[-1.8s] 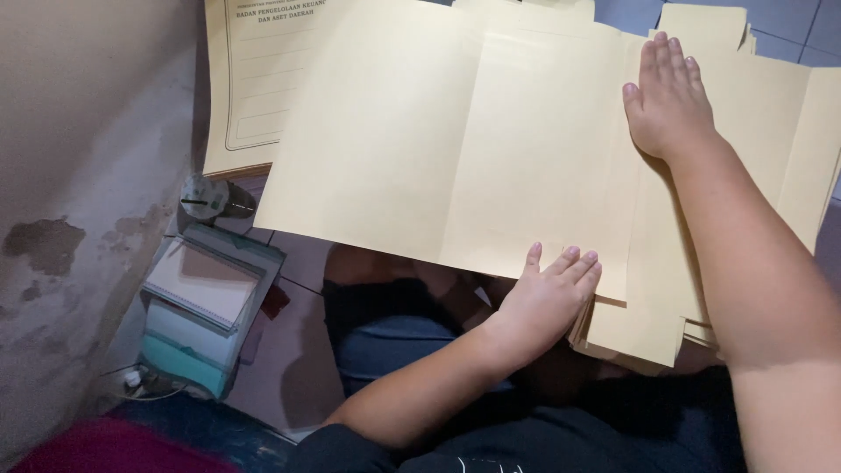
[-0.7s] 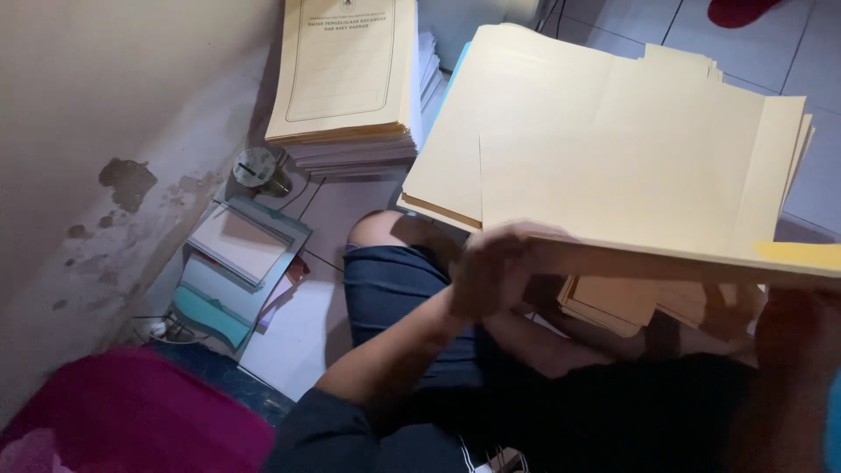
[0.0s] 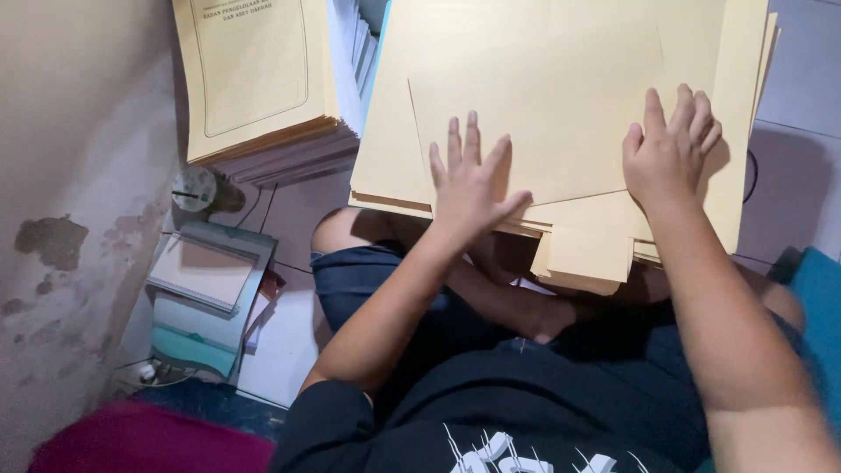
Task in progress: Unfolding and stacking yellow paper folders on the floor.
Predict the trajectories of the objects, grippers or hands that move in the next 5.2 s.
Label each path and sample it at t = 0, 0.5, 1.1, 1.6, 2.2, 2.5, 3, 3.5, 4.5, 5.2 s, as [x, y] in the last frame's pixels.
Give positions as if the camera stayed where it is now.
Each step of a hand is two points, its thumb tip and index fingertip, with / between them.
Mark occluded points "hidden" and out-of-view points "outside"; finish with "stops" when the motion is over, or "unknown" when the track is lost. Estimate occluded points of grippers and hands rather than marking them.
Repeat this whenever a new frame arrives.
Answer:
yellow paper folder: [545, 125] [549, 119] [560, 116] [563, 126] [547, 123] [558, 118] stops
left hand: [530, 196]/[508, 137] [480, 103]/[456, 60] [503, 107]/[477, 60] [519, 165]/[510, 122] [520, 96]/[507, 54] [493, 87]/[461, 48] [531, 184]/[532, 142] [524, 98]/[518, 56] [533, 195]/[531, 146] [473, 87]/[450, 50]
right hand: [637, 126]/[651, 95] [599, 96]/[626, 52] [613, 71]/[642, 28] [644, 116]/[673, 73] [546, 74]/[543, 39] [628, 85]/[656, 45] [638, 120]/[668, 79] [526, 100]/[523, 60] [562, 170]/[578, 116] [531, 58]/[549, 16]

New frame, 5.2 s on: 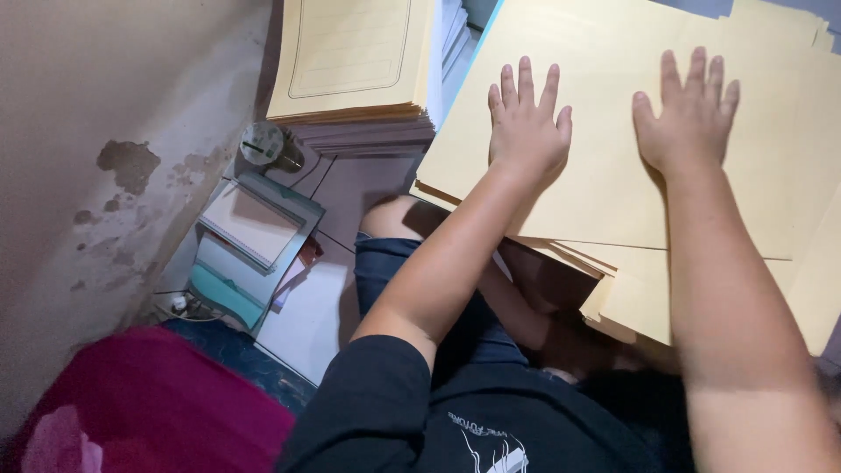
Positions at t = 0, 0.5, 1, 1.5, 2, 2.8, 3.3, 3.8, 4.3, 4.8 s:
yellow paper folder: [647, 160] [644, 174] [585, 151] [315, 45] [283, 20] [356, 30] stops
yellow paper folder: [631, 37] [631, 37] [631, 37] [631, 37] [631, 37] [631, 37] [631, 37] [631, 37] [654, 143] [654, 128]
left hand: [566, 109]/[553, 65] [549, 255]/[562, 193] [489, 177]/[510, 175] [279, 103]/[290, 97] [301, 100]/[279, 67] [429, 195]/[439, 187] [589, 301]/[626, 234] [586, 300]/[633, 229] [590, 305]/[635, 202] [612, 254]/[634, 237]
right hand: [640, 93]/[671, 53] [716, 233]/[779, 218] [763, 251]/outside [474, 118]/[486, 88] [404, 60]/[417, 21] [488, 183]/[490, 138] [627, 329]/[659, 277] [642, 320]/[667, 282] [689, 277]/[714, 247] [672, 250]/[726, 222]

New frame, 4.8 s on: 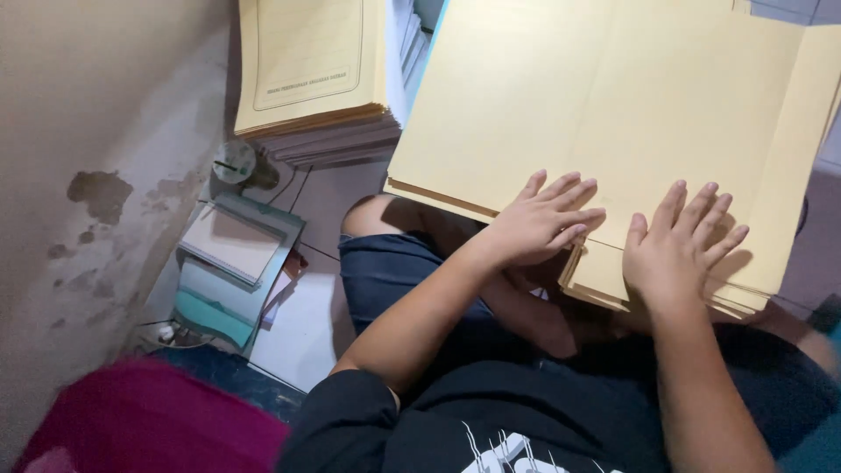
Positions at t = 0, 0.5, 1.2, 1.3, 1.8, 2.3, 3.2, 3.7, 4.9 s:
yellow paper folder: [605, 105] [600, 108] [601, 109] [605, 106] [605, 111] [515, 107] [483, 101] [493, 96] [481, 101]
left hand: [584, 229]/[603, 211] [575, 230]/[607, 195] [613, 254]/[605, 200] [613, 252]/[608, 197] [631, 218]/[634, 207] [507, 216]/[531, 187] [573, 244]/[603, 227] [571, 241]/[603, 221] [555, 247]/[597, 218]
right hand: [639, 218]/[684, 185] [616, 198]/[656, 163] [665, 201]/[715, 170] [676, 202]/[721, 174] [743, 255]/[782, 235] [689, 231]/[719, 214] [610, 202]/[634, 163] [614, 180]/[644, 137] [652, 57]/[680, 19]

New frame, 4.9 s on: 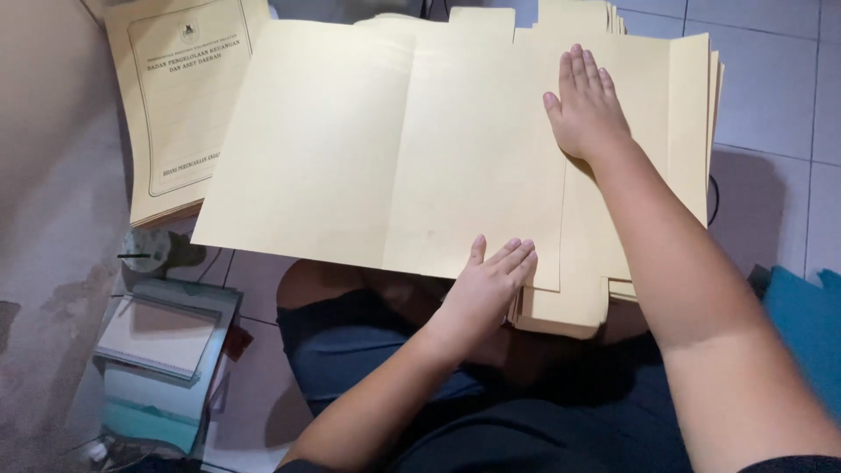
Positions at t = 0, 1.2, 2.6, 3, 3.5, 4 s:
yellow paper folder: [401, 151] [609, 235] [536, 165] [526, 169] [520, 158] [538, 159]
left hand: [500, 288]/[534, 253] [430, 280]/[416, 309] [502, 157]/[489, 111] [441, 158]/[421, 123] [437, 181]/[396, 158] [516, 128]/[515, 90]
right hand: [550, 93]/[569, 54] [693, 221]/[708, 191] [512, 128]/[532, 83] [565, 133]/[598, 88] [595, 185]/[633, 142] [521, 127]/[519, 90]

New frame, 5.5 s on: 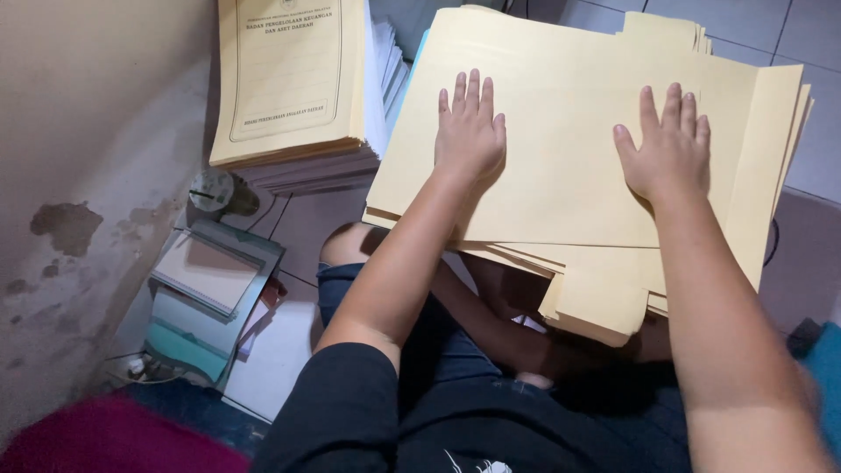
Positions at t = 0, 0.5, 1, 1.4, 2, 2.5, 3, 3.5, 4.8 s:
yellow paper folder: [578, 164] [581, 161] [584, 161] [599, 142] [334, 84] [277, 70] [271, 67] [280, 59] [280, 59]
yellow paper folder: [578, 55] [578, 55] [578, 55] [578, 55] [578, 55] [578, 55] [578, 55] [578, 55] [586, 147]
left hand: [499, 115]/[488, 78] [510, 241]/[510, 195] [482, 247]/[486, 212] [448, 205]/[473, 191] [216, 158]/[240, 172] [253, 160]/[225, 118] [243, 153]/[211, 123] [247, 158]/[238, 144] [589, 253]/[599, 205]
right hand: [620, 128]/[650, 89] [649, 215]/[697, 194] [681, 199]/[707, 205] [649, 283]/[717, 254] [374, 144]/[410, 111] [334, 106]/[330, 97] [303, 112]/[323, 106] [369, 153]/[381, 102] [617, 254]/[666, 218]

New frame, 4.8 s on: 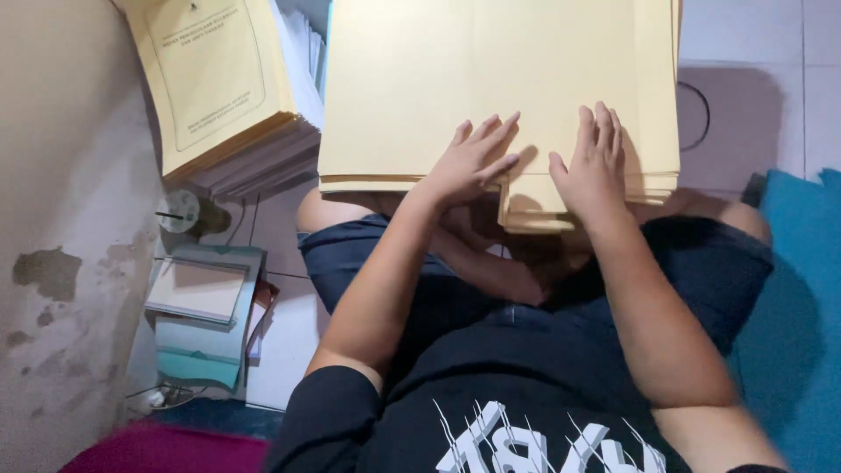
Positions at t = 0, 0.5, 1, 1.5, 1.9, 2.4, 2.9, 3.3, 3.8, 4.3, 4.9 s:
yellow paper folder: [499, 72] [485, 68] [490, 70] [488, 73] [490, 71] [477, 48] [483, 76] [404, 86] [387, 87] [381, 101] [383, 101]
left hand: [521, 160]/[520, 117] [494, 162]/[520, 145] [486, 162]/[518, 145] [497, 154]/[509, 131] [518, 169]/[545, 146] [513, 110]/[513, 107] [370, 154]/[373, 146] [297, 117]/[336, 139] [525, 195]/[514, 152] [528, 171]/[524, 131] [536, 186]/[523, 130]
right hand: [552, 159]/[583, 111] [519, 141]/[547, 101] [524, 134]/[548, 93] [554, 127]/[582, 85] [617, 129]/[651, 107] [621, 158]/[631, 133] [660, 153]/[688, 123] [582, 159]/[578, 132] [564, 145]/[564, 98] [527, 106]/[525, 74] [523, 107]/[525, 65]

